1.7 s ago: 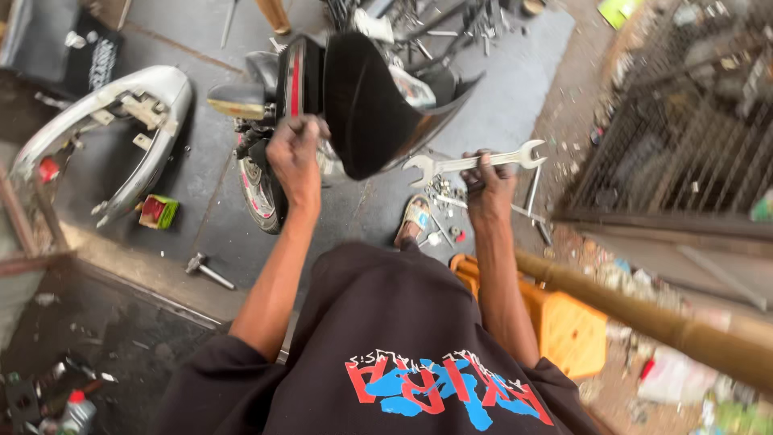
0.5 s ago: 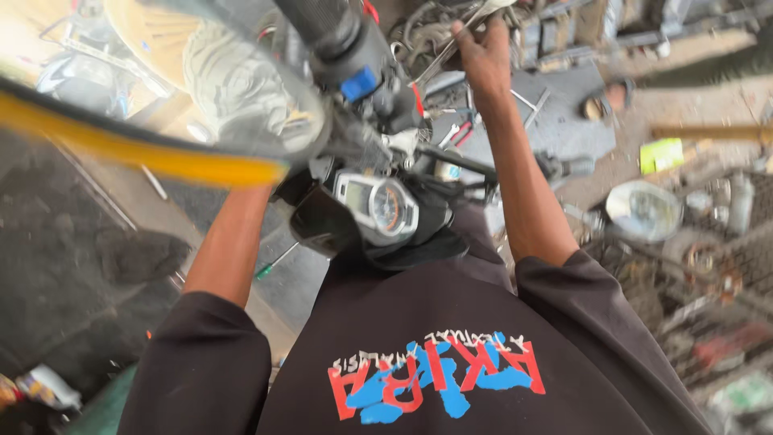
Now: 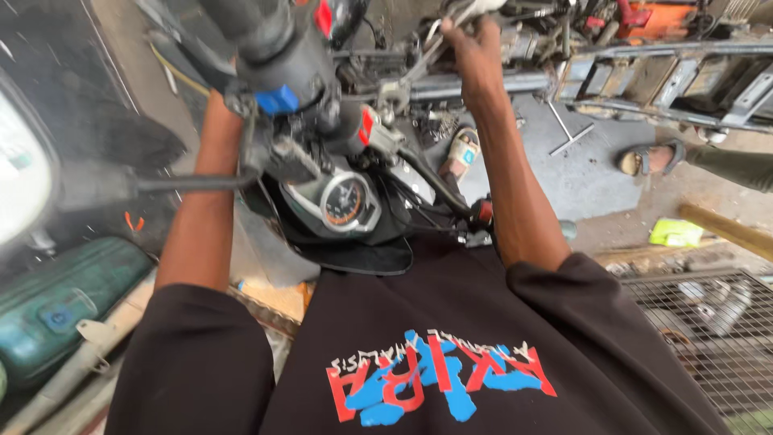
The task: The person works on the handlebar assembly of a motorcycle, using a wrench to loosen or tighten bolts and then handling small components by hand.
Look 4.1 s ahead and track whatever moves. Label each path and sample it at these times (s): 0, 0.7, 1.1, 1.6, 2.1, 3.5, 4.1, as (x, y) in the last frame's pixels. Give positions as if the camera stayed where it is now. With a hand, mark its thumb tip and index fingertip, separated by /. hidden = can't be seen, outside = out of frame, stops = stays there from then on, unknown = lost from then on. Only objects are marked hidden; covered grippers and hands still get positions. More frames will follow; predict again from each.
dull steel double open-ended wrench: (432, 51) (451, 76) (449, 74) (452, 85) (454, 101) (447, 96) (451, 92)
left hand: (270, 32)/(271, 18) (382, 90)/(395, 81) (392, 92)/(392, 84) (391, 97)/(389, 89) (384, 103)/(388, 94) (372, 96)/(390, 83) (375, 102)/(390, 86)
right hand: (447, 25)/(451, 23) (463, 57)/(465, 60) (462, 51)/(464, 53) (463, 65)/(462, 69) (464, 86)/(470, 95) (460, 81)/(456, 87) (461, 79)/(457, 86)

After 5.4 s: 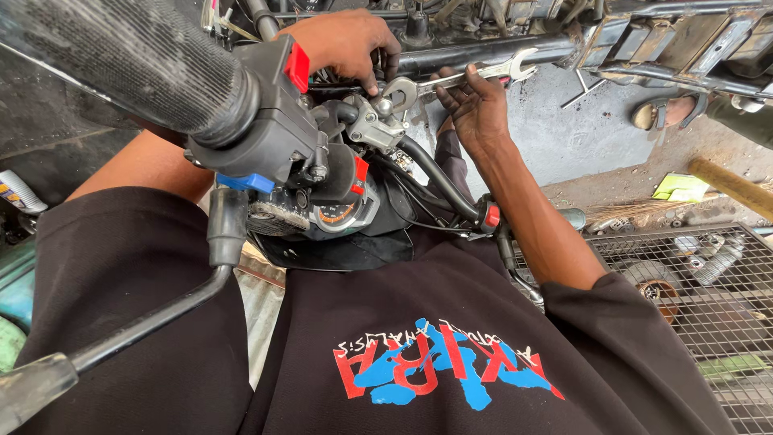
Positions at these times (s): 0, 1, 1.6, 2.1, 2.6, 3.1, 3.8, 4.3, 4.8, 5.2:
dull steel double open-ended wrench: (460, 79) (456, 84) (456, 76) (467, 69) (495, 39) (452, 27) (479, 29) (444, 74) (432, 92) (472, 184)
left hand: (372, 94)/(387, 72) (373, 94)/(382, 55) (369, 92)/(367, 46) (368, 93)/(364, 40) (358, 117)/(353, 70) (355, 100)/(356, 68) (366, 86)/(365, 70) (359, 72)/(356, 55) (220, 167)/(196, 154) (241, 213)/(216, 198)
right hand: (471, 64)/(464, 70) (463, 76)/(459, 76) (461, 64)/(448, 67) (468, 54)/(450, 61) (496, 24)/(485, 23) (451, 12)/(440, 18) (494, 23)/(472, 45) (417, 98)/(431, 67) (428, 103)/(445, 103) (449, 177)/(463, 180)

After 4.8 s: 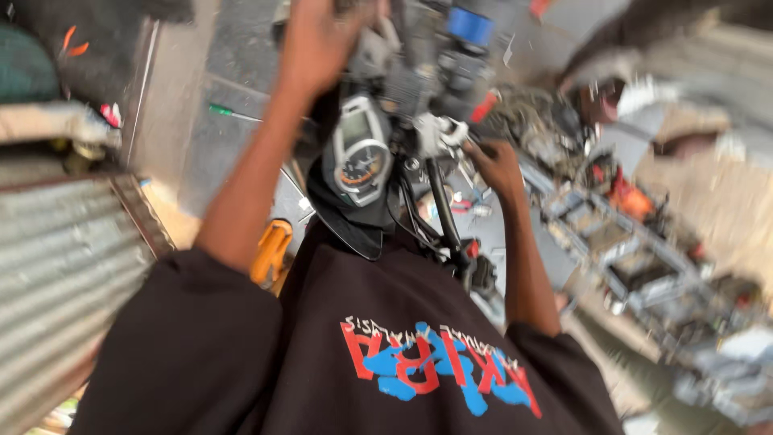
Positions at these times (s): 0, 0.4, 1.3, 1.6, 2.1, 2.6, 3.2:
dull steel double open-ended wrench: (471, 141) (530, 188) (84, 46) outside outside outside outside
left hand: (364, 36)/(354, 13) (348, 78)/(336, 54) outside outside outside outside outside
right hand: (466, 145)/(471, 157) (491, 176)/(491, 190) outside outside outside outside outside

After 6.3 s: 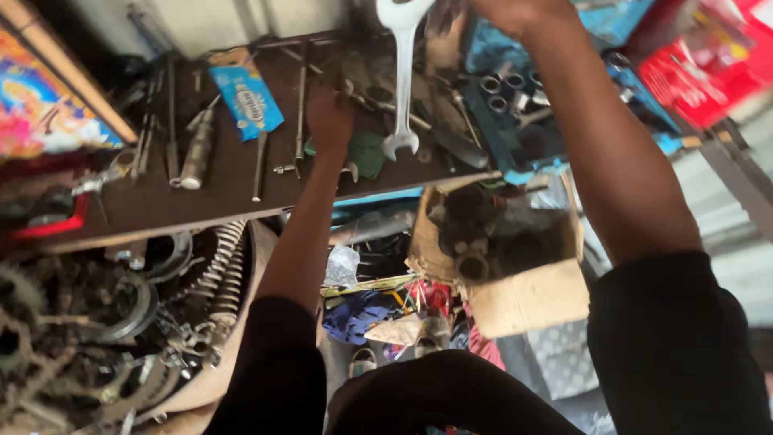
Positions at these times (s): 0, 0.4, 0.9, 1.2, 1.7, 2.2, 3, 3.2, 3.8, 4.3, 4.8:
shiny chrome double open-ended wrench: (403, 73) (458, 243) outside outside outside hidden hidden hidden hidden hidden hidden
left hand: (350, 90)/(341, 79) (446, 240)/(452, 225) outside outside unknown
right hand: (464, 1)/(465, 2) (508, 220)/(502, 218) outside outside outside unknown

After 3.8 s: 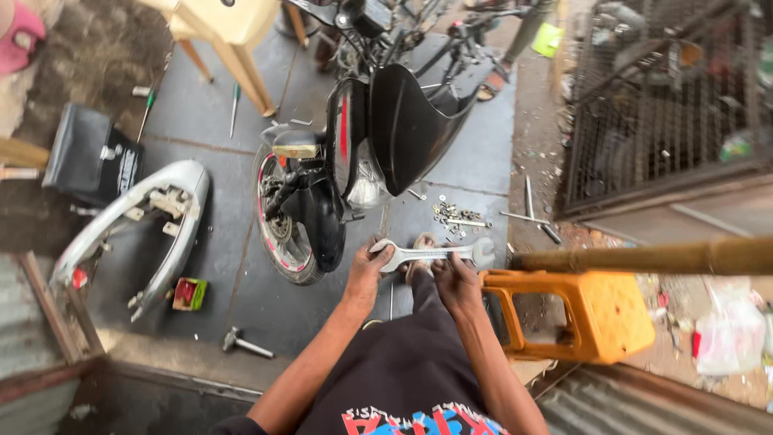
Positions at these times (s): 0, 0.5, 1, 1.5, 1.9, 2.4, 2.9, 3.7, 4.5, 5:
shiny chrome double open-ended wrench: (431, 254) (469, 91) (439, 3) (370, 12) (372, 42) (374, 50) (378, 41) (383, 40) (385, 45) (385, 47)
left hand: (391, 249)/(393, 249) (364, 103)/(364, 101) (341, 64)/(338, 67) (349, 141)/(337, 137) (339, 118)/(336, 124) (329, 89)/(327, 98) (325, 88)/(328, 105) (349, 68)/(341, 68) (366, 62)/(365, 54) (368, 60)/(365, 52)
right hand: (457, 253)/(452, 245) (479, 78)/(474, 78) outside (364, 12)/(366, 18) (363, 29)/(361, 30) (370, 42)/(371, 50) (373, 35)/(375, 44) (377, 32)/(382, 39) (382, 38)/(383, 47) (380, 42)/(381, 51)

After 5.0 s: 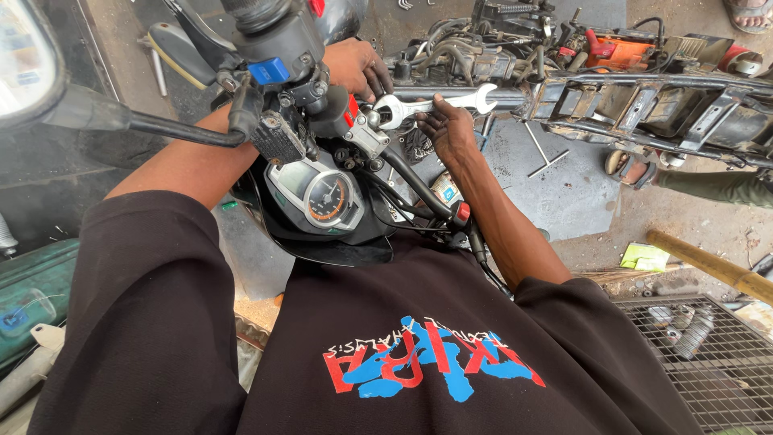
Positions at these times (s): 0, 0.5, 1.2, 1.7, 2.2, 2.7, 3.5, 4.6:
shiny chrome double open-ended wrench: (436, 105) (477, 83) (391, 113) (397, 85) (206, 155) outside outside outside
left hand: (368, 101)/(391, 88) (362, 109)/(372, 85) (329, 55)/(325, 32) (235, 215)/(219, 199) (165, 213)/(163, 201) outside outside outside
right hand: (439, 96)/(431, 102) (464, 81)/(469, 81) (375, 126)/(386, 122) (388, 110)/(382, 95) (334, 224)/(347, 225) outside outside outside

